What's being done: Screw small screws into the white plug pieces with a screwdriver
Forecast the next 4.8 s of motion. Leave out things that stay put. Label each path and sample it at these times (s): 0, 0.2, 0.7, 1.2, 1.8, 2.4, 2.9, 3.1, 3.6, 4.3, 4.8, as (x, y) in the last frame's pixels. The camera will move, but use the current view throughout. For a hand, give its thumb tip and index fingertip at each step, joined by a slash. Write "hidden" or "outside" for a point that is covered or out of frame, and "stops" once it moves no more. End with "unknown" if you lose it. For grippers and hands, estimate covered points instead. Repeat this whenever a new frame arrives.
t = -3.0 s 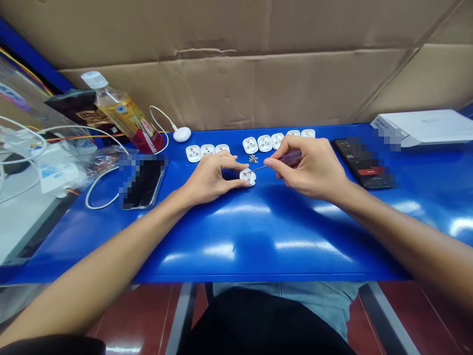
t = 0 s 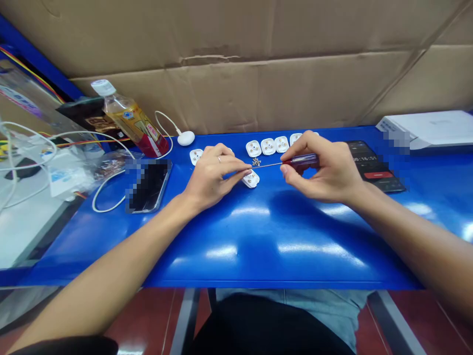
screwdriver with dark red handle: (286, 163) (285, 167) (285, 167) (284, 174) (283, 174) (283, 171) (283, 169) (283, 170) (282, 175) (281, 179) (281, 178)
left hand: (250, 171)/(251, 170) (252, 174)/(254, 172) (254, 186)/(258, 165) stops
right hand: (285, 169)/(287, 166) (284, 174)/(285, 171) (287, 173)/(286, 170) (286, 179)/(284, 178) (287, 180)/(282, 179) (277, 172)/(277, 163) (276, 172)/(280, 168) (276, 172)/(280, 169) (286, 181)/(281, 178) (282, 183)/(276, 182) (286, 184)/(278, 185)

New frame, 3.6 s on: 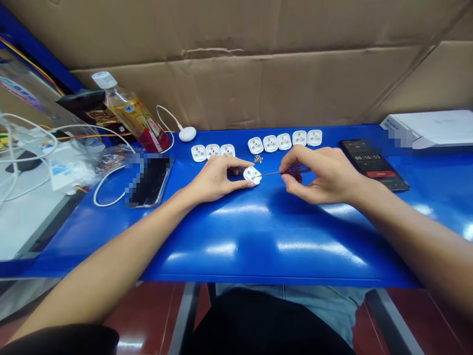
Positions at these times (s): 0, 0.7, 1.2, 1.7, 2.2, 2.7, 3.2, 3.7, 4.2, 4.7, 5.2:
right hand: (288, 178)/(283, 175) (284, 180)/(278, 179) (289, 181)/(281, 182) (282, 178)/(278, 174) (284, 185)/(277, 187) (281, 176)/(277, 171) (276, 174)/(277, 169) (278, 175)/(277, 171) (279, 174)/(280, 170) (280, 178)/(278, 175) (279, 170)/(282, 167)

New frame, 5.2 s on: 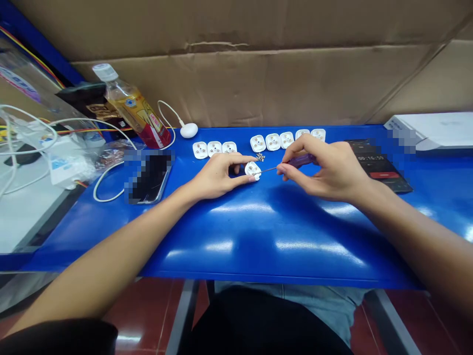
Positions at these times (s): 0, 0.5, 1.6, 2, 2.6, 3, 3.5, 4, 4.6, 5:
left hand: (257, 179)/(260, 161) (257, 180)/(259, 161) (258, 180)/(260, 162) (258, 180)/(260, 162) (258, 179)/(260, 162) (258, 180)/(260, 162) (257, 180)/(260, 162) (258, 182)/(260, 164) (259, 183)/(259, 175) (260, 184)/(261, 174)
right hand: (282, 168)/(285, 165) (286, 167)/(284, 160) (284, 164)/(284, 151) (282, 163)/(284, 152) (282, 166)/(282, 149) (282, 163)/(286, 156) (281, 164)/(289, 163) (284, 164)/(285, 158) (279, 156)/(292, 165) (280, 165)/(285, 169)

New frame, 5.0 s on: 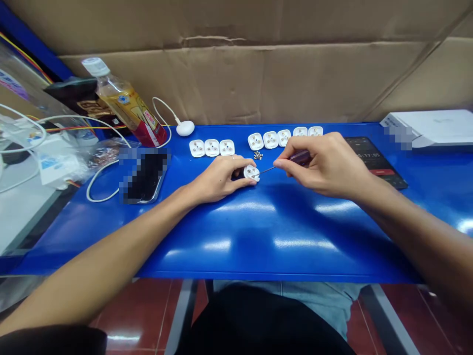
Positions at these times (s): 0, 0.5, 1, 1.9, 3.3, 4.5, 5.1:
screwdriver with dark red handle: (282, 164) (285, 164) (292, 147) (286, 153) (284, 159) (282, 165) (282, 163)
left hand: (258, 182)/(259, 172) (259, 183)/(258, 171) (254, 181)/(259, 164) (252, 186)/(256, 167) (255, 164)/(257, 162) (252, 180)/(257, 159) (253, 179)/(255, 157)
right hand: (278, 163)/(283, 167) (277, 164)/(283, 170) (285, 146)/(290, 152) (280, 155)/(282, 158) (283, 162)/(282, 163) (284, 167)/(282, 170) (286, 168)/(277, 153)

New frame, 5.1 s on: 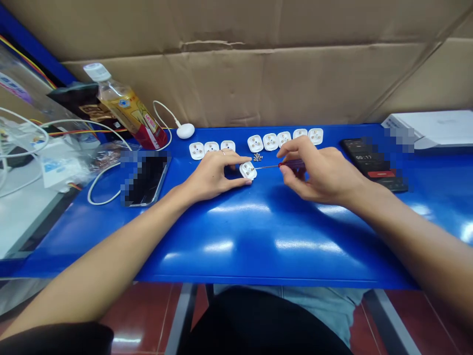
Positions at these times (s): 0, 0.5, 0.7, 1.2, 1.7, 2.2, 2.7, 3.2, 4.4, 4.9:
left hand: (252, 181)/(254, 160) (252, 182)/(256, 161) (252, 183)/(256, 161) (252, 183)/(255, 162) (253, 185)/(255, 163) (253, 185)/(255, 163) (253, 184)/(255, 163) (253, 186)/(255, 164) (256, 188)/(253, 170) (256, 189)/(253, 171)
right hand: (286, 171)/(276, 155) (282, 164)/(282, 155) (284, 166)/(281, 158) (285, 165)/(281, 157) (286, 164)/(285, 152) (286, 166)/(283, 159) (283, 167)/(280, 156) (283, 166)/(283, 159) (280, 166)/(281, 155) (280, 175)/(281, 177)

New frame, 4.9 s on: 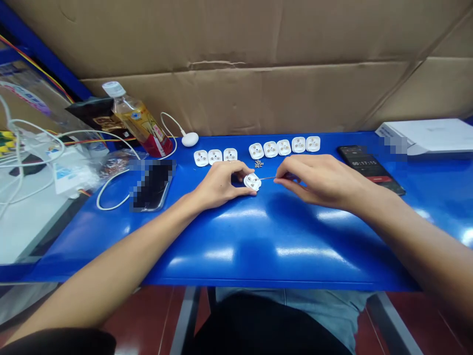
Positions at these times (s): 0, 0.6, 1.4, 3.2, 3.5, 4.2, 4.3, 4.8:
screwdriver with dark red handle: (285, 177) (283, 174) (296, 157) (289, 165) (287, 162) (295, 156) (296, 155) (289, 160)
white plug piece: (252, 182) (250, 179) (245, 164) (243, 154) stops
white plug piece: (256, 151) (256, 151) (256, 151) (256, 151) (259, 152) (250, 185) stops
left hand: (258, 194)/(255, 177) (252, 189)/(255, 170) (245, 166)/(248, 158) (258, 155)/(259, 139) (257, 145)/(259, 147) (250, 176)/(250, 176) (249, 172)/(249, 167) (251, 169)/(252, 162)
right hand: (280, 181)/(281, 182) (278, 175)/(280, 173) (290, 155)/(292, 155) (285, 164)/(285, 163) (284, 162)/(283, 162) (289, 157)/(287, 157) (291, 156)/(290, 157) (289, 158)/(289, 161)

